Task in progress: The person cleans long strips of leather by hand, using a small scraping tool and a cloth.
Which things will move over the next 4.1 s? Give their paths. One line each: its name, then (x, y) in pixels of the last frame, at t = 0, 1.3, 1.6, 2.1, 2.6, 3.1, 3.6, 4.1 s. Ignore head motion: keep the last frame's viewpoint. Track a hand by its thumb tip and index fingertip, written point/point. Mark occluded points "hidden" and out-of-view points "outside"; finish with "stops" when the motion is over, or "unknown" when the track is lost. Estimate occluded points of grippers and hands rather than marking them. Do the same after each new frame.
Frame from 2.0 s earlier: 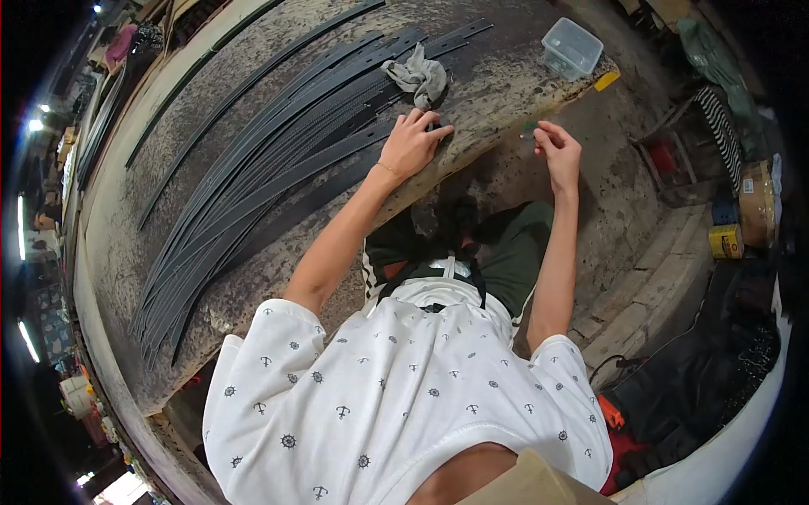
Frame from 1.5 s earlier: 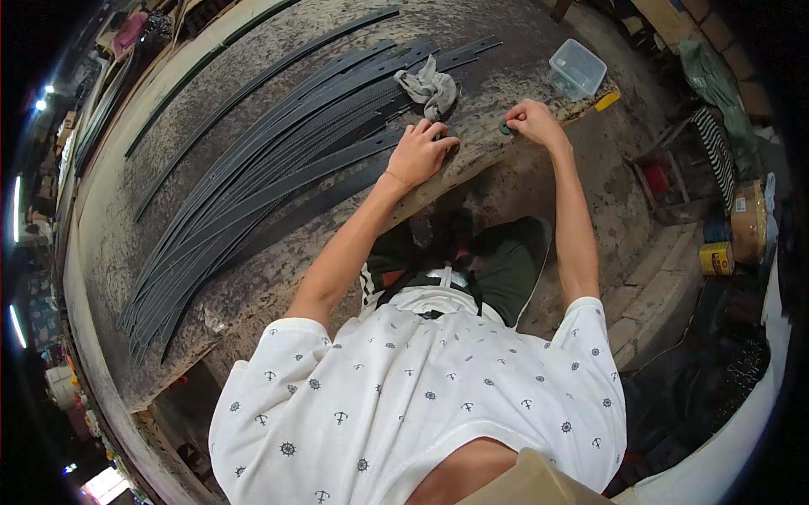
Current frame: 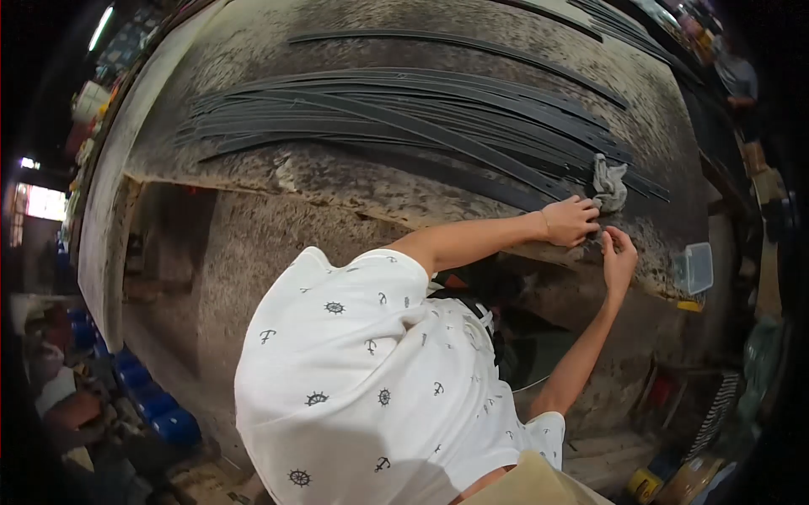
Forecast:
dark leather belt strip: (449, 174) (470, 183) (471, 177) (493, 187) (489, 187) (489, 189) (491, 189) hidden
small green hand tool: (602, 237) (647, 264) (642, 252) (611, 233) (610, 237) (606, 234) stops
right hand: (606, 232)/(608, 226) (655, 261)/(654, 259) (650, 252)/(649, 243) (618, 223)/(617, 220) (616, 227)/(616, 223) stops

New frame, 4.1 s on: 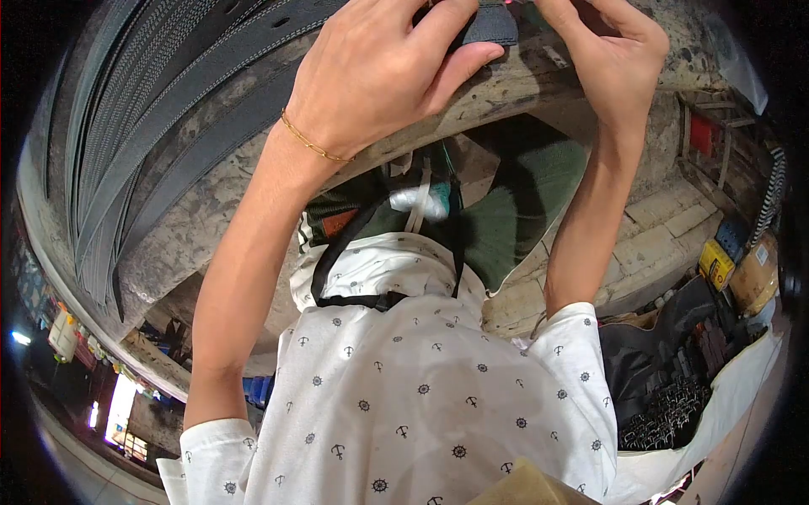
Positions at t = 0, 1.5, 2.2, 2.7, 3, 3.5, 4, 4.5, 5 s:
small green hand tool: (523, 3) outside (667, 81) (661, 82) (664, 81) (657, 82) stops

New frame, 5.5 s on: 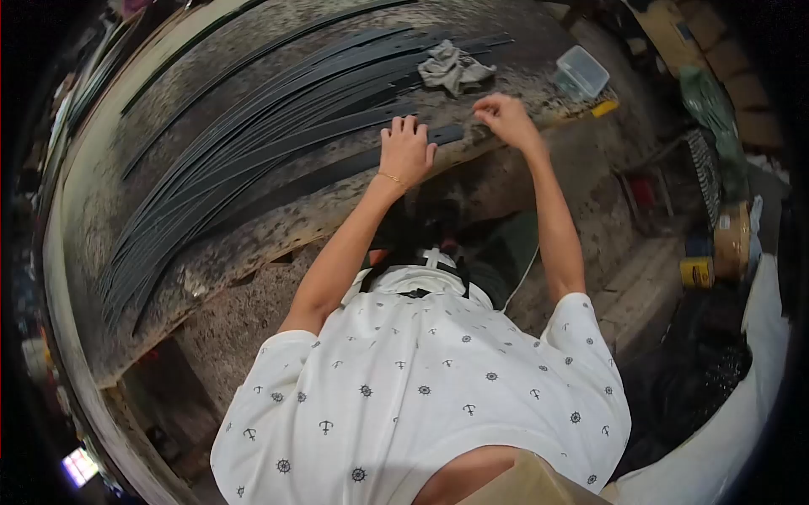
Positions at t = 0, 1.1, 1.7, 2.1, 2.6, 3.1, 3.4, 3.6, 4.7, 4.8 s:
dark leather belt strip: (310, 183) (279, 190) (302, 165) (295, 196) (282, 217) stops
small green hand tool: (482, 128) hidden (522, 119) (541, 97) (556, 78) (516, 120) (511, 135) (510, 141) (502, 143) (502, 143)
left hand: (434, 148)/(423, 129) (436, 167)/(436, 161) (452, 114)/(445, 98) (453, 126)/(443, 111) (457, 119)/(456, 111) (462, 161)/(441, 128) (464, 166)/(441, 132) stops
right hand: (478, 114)/(478, 108) (527, 109)/(529, 104) (520, 116)/(523, 110) (542, 89)/(542, 89) (572, 83)/(558, 71) (536, 92)/(509, 106) (522, 108)/(507, 124) (513, 115)/(500, 127) (501, 112)/(495, 126) (504, 114)/(497, 125)

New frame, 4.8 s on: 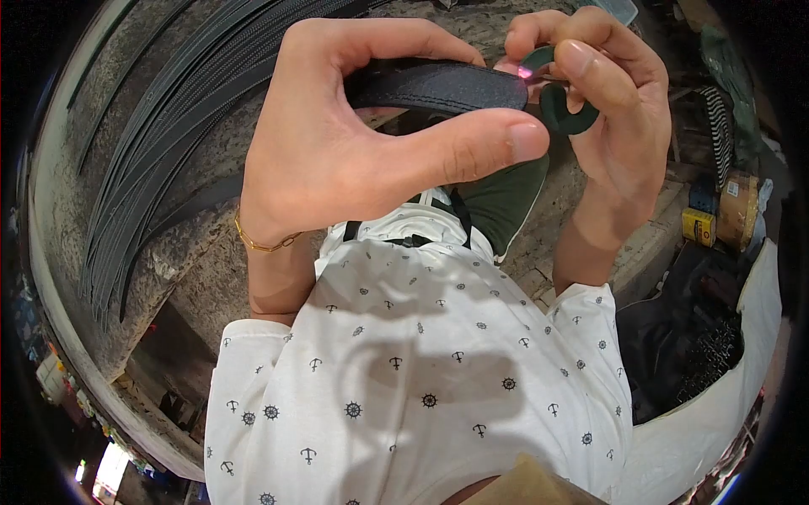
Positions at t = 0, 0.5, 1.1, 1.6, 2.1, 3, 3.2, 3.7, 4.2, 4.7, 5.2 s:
dark leather belt strip: (225, 189) (226, 190) (255, 163) (283, 122) (283, 122) (283, 122) (283, 122) (283, 122) (292, 127) (345, 77) (306, 96)
small green hand tool: (561, 91) (563, 94) (585, 46) (576, 88) (573, 107) (551, 44) (552, 42) (546, 56) (541, 50) (612, 83) (584, 57)
grey cloth rag: outside outside outside outside (467, 13) (444, 10) (440, 10) outside outside stops
left hand: (505, 138)/(449, 61) (530, 153)/(466, 72) (516, 85)/(467, 41) (462, 5)/outside (470, 39)/(473, 29) (457, 44)/(466, 29) (460, 42)/(469, 25) outside (331, 112)/(324, 86) (471, 31)/(460, 13) (445, 6)/outside
right hand: (579, 44)/(552, 57) (578, 48)/(555, 63) (602, 34)/(575, 38) (590, 84)/(579, 81) (587, 104)/(577, 100) (557, 44)/(557, 41) (559, 42)/(559, 39) (541, 47)/(544, 45) (539, 44)/(541, 39) (618, 81)/(622, 78) (589, 66)/(591, 60)

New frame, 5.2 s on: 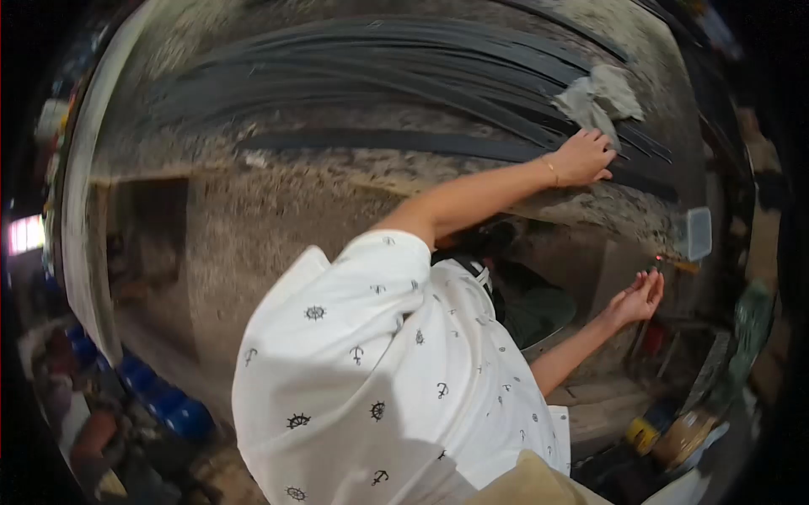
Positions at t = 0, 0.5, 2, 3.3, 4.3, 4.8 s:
dark leather belt strip: (480, 148) (466, 149) (448, 153) (452, 156) (422, 178) (511, 151)
small green hand tool: (656, 266) (607, 208) (595, 212) (550, 155) (598, 159) (642, 178)
left hand: (609, 176)/(605, 158) (307, 145)/(301, 123) (320, 150)/(308, 132) (305, 161)/(310, 138) (276, 164)/(279, 150) (300, 108)/(300, 99)
right hand: (656, 274)/(659, 271) (613, 216)/(615, 210) (599, 217)/(601, 209) (558, 161)/(557, 148) (610, 149)/(609, 147) (650, 178)/(651, 176)

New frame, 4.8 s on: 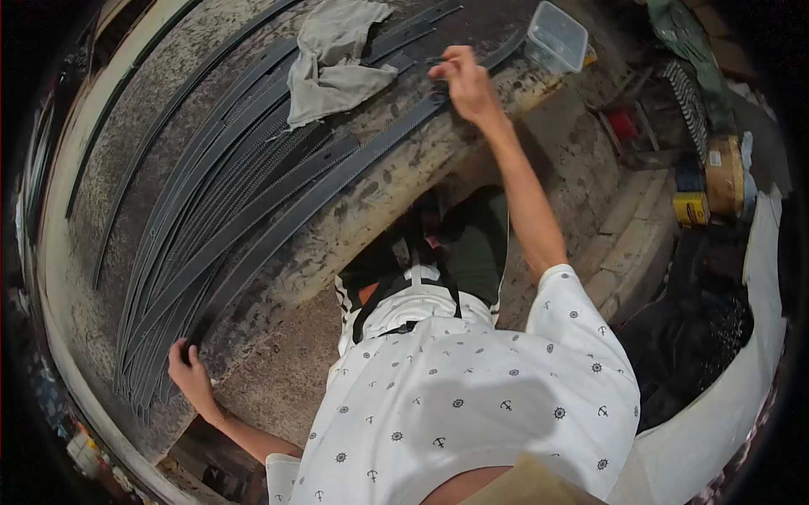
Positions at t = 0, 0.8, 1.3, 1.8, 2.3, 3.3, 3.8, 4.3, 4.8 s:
dark leather belt strip: (322, 189) (256, 190) (192, 183) (183, 84) (247, 75) (126, 121) (151, 141) (152, 136) (165, 124)
small green hand tool: (439, 69) (452, 49) outside outside outside outside outside outside outside
left hand: (188, 347)/(182, 340) (145, 360)/(143, 350) (125, 401)/(125, 391) (101, 320)/(98, 313) (186, 156)/(173, 146) (81, 241)/(74, 229) (104, 277)/(97, 262) (107, 255)/(103, 235) (137, 169)/(128, 155)
right hand: (445, 61)/(446, 56) (457, 40)/(457, 33) outside outside outside outside outside outside outside

